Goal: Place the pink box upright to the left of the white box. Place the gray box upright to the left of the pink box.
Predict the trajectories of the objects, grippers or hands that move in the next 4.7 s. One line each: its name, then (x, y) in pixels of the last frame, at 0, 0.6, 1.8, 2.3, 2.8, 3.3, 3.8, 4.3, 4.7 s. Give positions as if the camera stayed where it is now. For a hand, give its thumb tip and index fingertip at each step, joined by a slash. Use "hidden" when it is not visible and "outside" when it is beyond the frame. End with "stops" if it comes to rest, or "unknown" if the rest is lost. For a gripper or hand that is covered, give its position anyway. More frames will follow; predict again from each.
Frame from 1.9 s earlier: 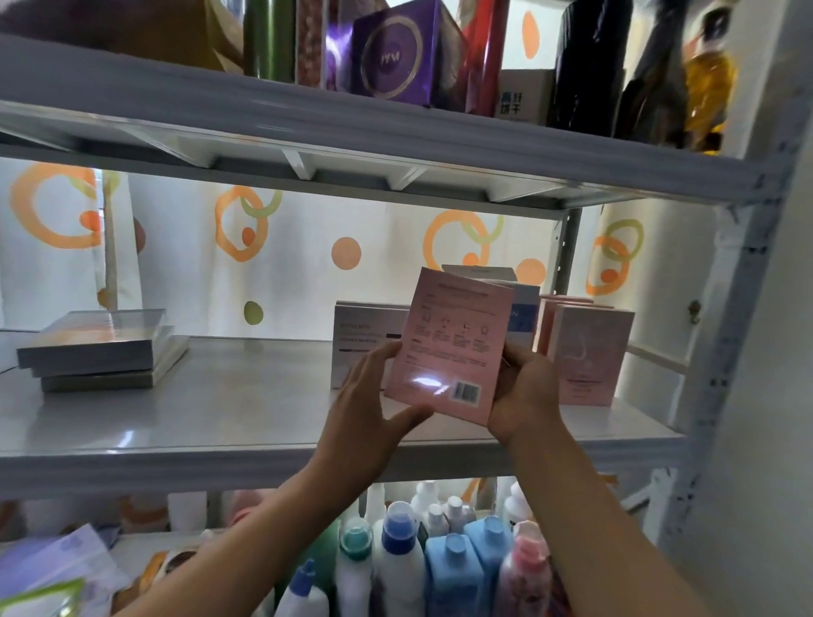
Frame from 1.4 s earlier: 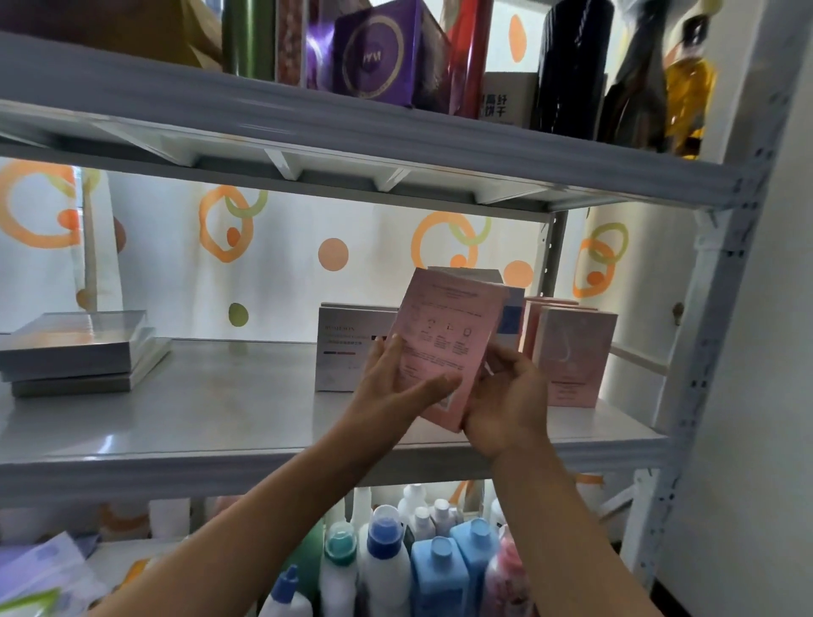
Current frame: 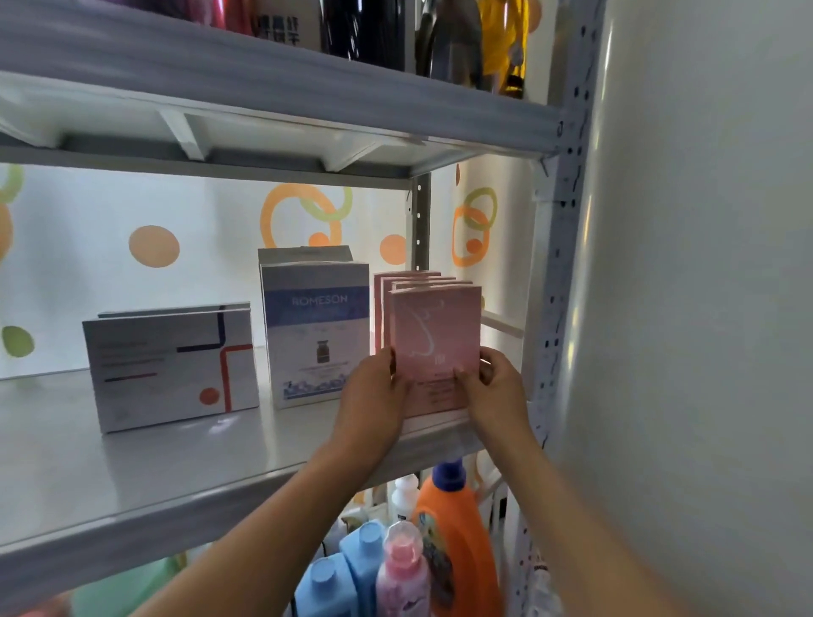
pink box: (434, 350) (447, 346) (462, 364) (469, 359) (447, 349) stops
left hand: (408, 370)/(414, 363) (422, 379)/(423, 356) (374, 422)/(363, 375) (433, 391)/(425, 363) (411, 352)/(416, 350) (413, 365)/(411, 347) (418, 368)/(419, 363) (381, 380)/(380, 376) (187, 426)/(192, 384)
right hand: (461, 360)/(461, 349) (467, 359)/(469, 344) (425, 392)/(449, 379) (458, 364)/(479, 340) (465, 368)/(485, 332) (464, 378)/(467, 365) (464, 383)/(467, 372) (453, 412)/(439, 385) (262, 421)/(259, 405)

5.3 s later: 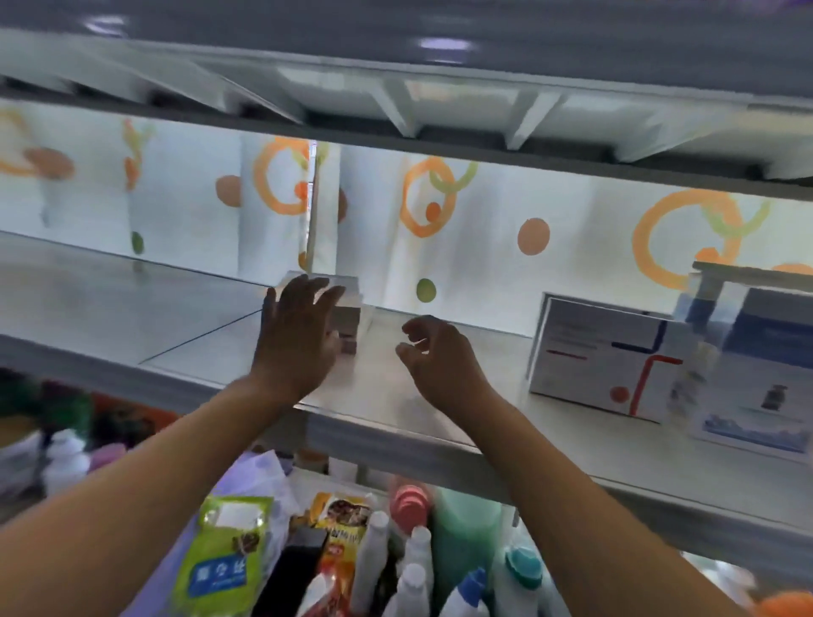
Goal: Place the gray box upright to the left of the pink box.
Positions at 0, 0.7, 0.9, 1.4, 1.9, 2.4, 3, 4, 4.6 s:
gray and gold box: (330, 295) (364, 298) (370, 299) (363, 287) (366, 297) (376, 292) (417, 282) (440, 288) (406, 284)
left hand: (332, 336)/(333, 289) (331, 334)/(336, 311) (347, 356)/(336, 337) (361, 364)/(328, 268) (357, 362)/(309, 272) (341, 305)/(350, 309) (434, 322)/(395, 304) (433, 339)/(404, 310) (423, 325)/(426, 326)
right hand: (399, 344)/(400, 329) (393, 317)/(386, 335) (394, 339)/(398, 329) (398, 353)/(400, 328) (391, 352)/(401, 333) (388, 313)/(395, 326) (465, 313)/(445, 317) (479, 347)/(467, 344) (430, 321)/(427, 316)

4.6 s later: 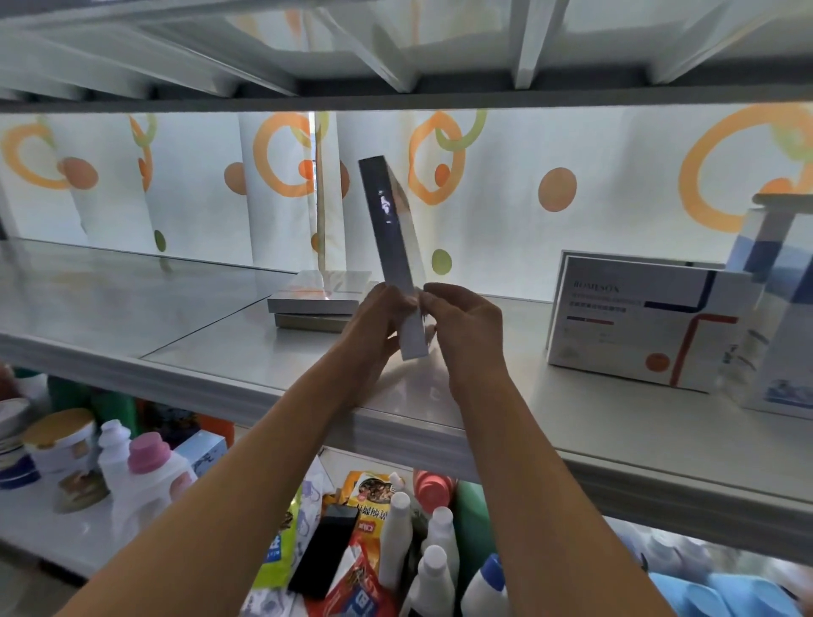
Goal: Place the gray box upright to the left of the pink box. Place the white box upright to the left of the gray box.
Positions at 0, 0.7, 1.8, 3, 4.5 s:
gray and gold box: (395, 254) (432, 254) (459, 257) stops
white box with red and blue lines: (319, 293) (319, 293) (319, 293) (319, 293) (401, 294)
left hand: (415, 297)/(422, 299) (401, 261)/(407, 262) (417, 294)/(408, 268) (358, 307)/(354, 261) (324, 297)/(328, 288)
right hand: (425, 293)/(424, 288) (456, 321)/(461, 305) (497, 311)/(500, 304) (473, 320)/(466, 315) (444, 300)/(446, 294)

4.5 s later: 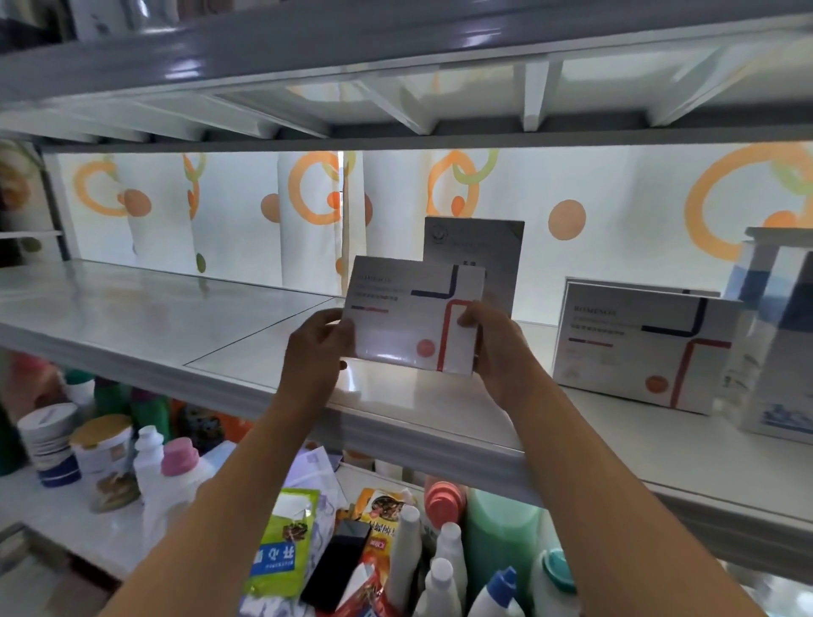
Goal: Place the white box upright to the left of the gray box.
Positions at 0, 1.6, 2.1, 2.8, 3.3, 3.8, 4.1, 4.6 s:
white box with red and blue lines: (413, 314) (757, 449) (673, 325) (678, 325) (699, 358) (680, 364) stops
left hand: (344, 315)/(348, 307) (633, 474)/(647, 428) (749, 449)/(691, 373) (614, 361)/(597, 339) (574, 368)/(599, 343) (579, 381)/(594, 364) (587, 381)/(586, 359) (586, 375)/(587, 357)

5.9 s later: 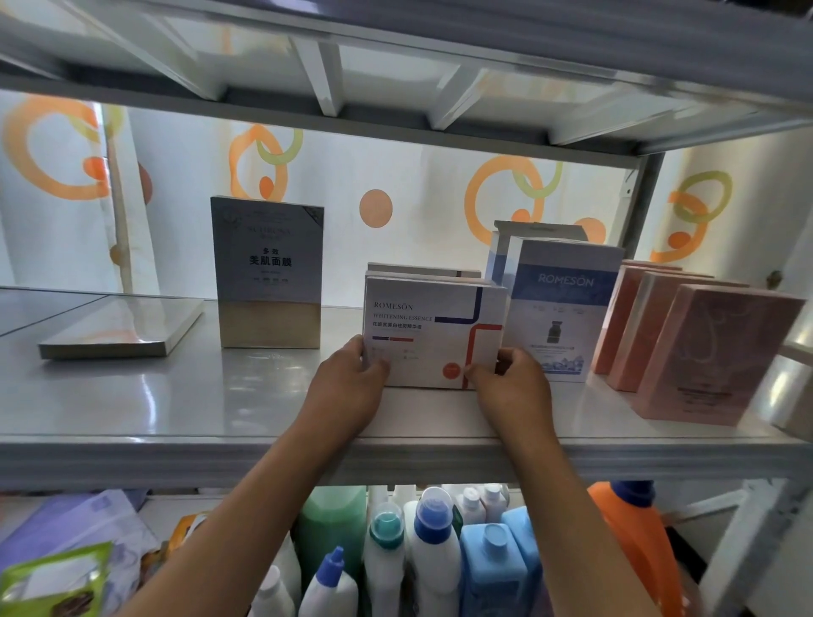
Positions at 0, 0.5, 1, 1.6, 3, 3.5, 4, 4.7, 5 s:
left hand: (380, 349)/(386, 337) (381, 346)/(384, 344) (384, 350)/(386, 329) (379, 328)/(361, 306) (381, 337)/(379, 308) (373, 340)/(371, 314) (373, 325)/(358, 322) (369, 331)/(357, 318) (371, 333)/(356, 322)
right hand: (472, 356)/(481, 348) (471, 351)/(472, 345) (466, 345)/(480, 323) (467, 318)/(475, 296) (454, 351)/(468, 320) (474, 344)/(486, 326) (481, 334)/(482, 333) (487, 339)/(486, 333) (488, 338)/(485, 333)

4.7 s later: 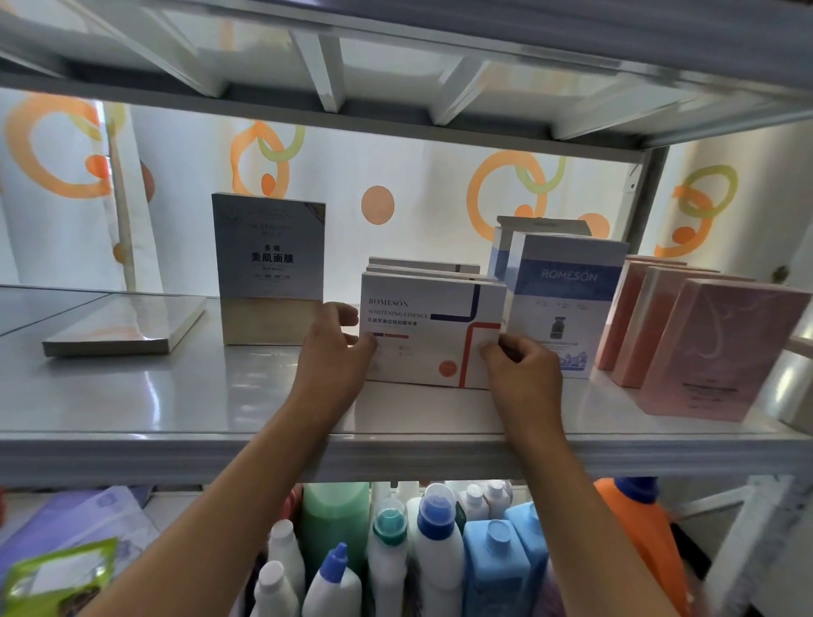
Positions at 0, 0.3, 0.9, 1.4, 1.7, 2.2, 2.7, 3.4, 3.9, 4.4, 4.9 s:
left hand: (371, 327)/(359, 314) (373, 329)/(358, 318) (372, 332)/(370, 312) (380, 341)/(376, 316) (389, 351)/(380, 316) (395, 356)/(388, 318) (392, 356)/(390, 321) (381, 337)/(386, 322) (390, 341)/(380, 322) (387, 338)/(374, 318) (389, 334)/(377, 317)
right hand: (489, 335)/(488, 328) (490, 334)/(488, 328) (481, 335)/(482, 324) (481, 341)/(484, 325) (471, 345)/(477, 324) (461, 351)/(477, 326) (461, 350)/(477, 326) (482, 337)/(487, 326) (489, 337)/(492, 326) stops

